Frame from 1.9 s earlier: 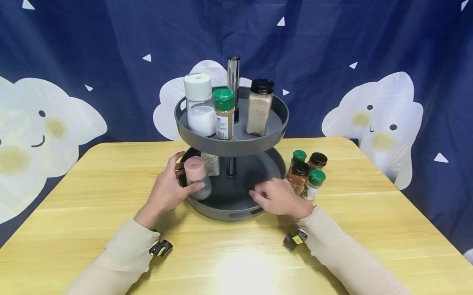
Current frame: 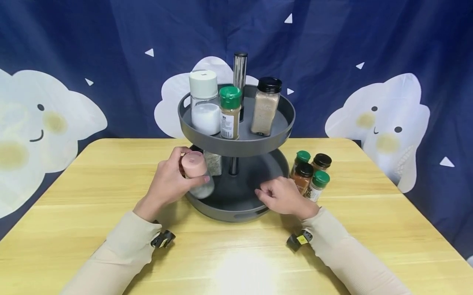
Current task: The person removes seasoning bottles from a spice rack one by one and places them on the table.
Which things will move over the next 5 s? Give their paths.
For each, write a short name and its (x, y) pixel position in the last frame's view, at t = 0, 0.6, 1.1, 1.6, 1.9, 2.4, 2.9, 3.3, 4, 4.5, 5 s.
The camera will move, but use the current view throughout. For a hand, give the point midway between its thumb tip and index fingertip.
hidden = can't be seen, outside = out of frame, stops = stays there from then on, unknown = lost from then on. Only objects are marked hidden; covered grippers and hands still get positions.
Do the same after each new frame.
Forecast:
clear shaker with pink lid: (197, 175) (193, 171) (193, 170) (188, 168) (183, 168) (175, 168) (171, 169) (166, 171) (162, 175) (164, 178) (165, 180)
left hand: (198, 166) (193, 162) (193, 161) (187, 159) (182, 157) (177, 158) (171, 158) (166, 159) (162, 162) (164, 167) (165, 169)

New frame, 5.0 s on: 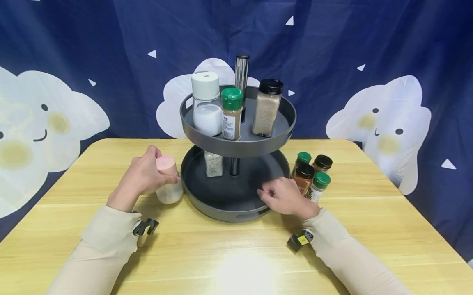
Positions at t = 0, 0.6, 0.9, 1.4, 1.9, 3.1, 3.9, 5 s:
black-lidded square jar of pale seasoning: (214, 164) (214, 164) (214, 164) (214, 164) (214, 164) (214, 164) (214, 164) (218, 173)
left hand: (167, 169) (167, 171) (167, 172) (167, 173) (171, 170) (179, 162) (197, 160) (213, 167)

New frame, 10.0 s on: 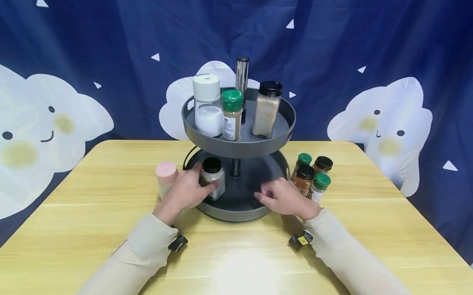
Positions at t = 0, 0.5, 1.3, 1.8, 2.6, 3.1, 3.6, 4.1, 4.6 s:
black-lidded square jar of pale seasoning: (213, 179) (213, 179) (211, 178) (211, 177) (209, 175) (206, 174) (203, 174) (201, 174) (199, 175)
left hand: (210, 175) (212, 176) (211, 177) (211, 175) (210, 174) (205, 175) (202, 174) (200, 173) (196, 174)

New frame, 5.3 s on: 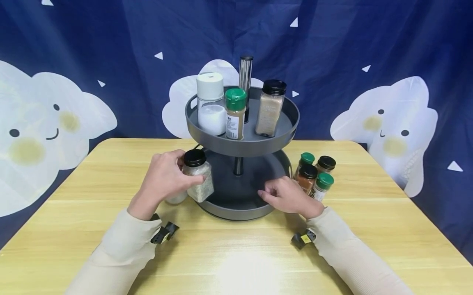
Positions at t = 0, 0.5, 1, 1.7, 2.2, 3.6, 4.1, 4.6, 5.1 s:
black-lidded square jar of pale seasoning: (198, 175) (194, 177) (190, 180) (186, 184) (184, 190) (182, 197) (183, 200) stops
left hand: (190, 175) (188, 174) (188, 169) (186, 173) (182, 180) (178, 192) stops

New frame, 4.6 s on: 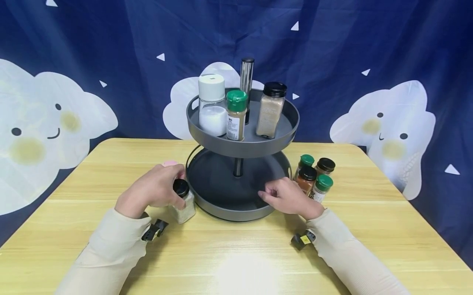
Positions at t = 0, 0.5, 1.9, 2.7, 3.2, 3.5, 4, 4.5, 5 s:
left hand: (178, 197) (178, 195) (192, 177) (231, 202) (233, 211) (233, 214) (226, 218) stops
right hand: (266, 198) (266, 198) (266, 197) (269, 190) (273, 181) (283, 166) (289, 123) (284, 101) (273, 104)

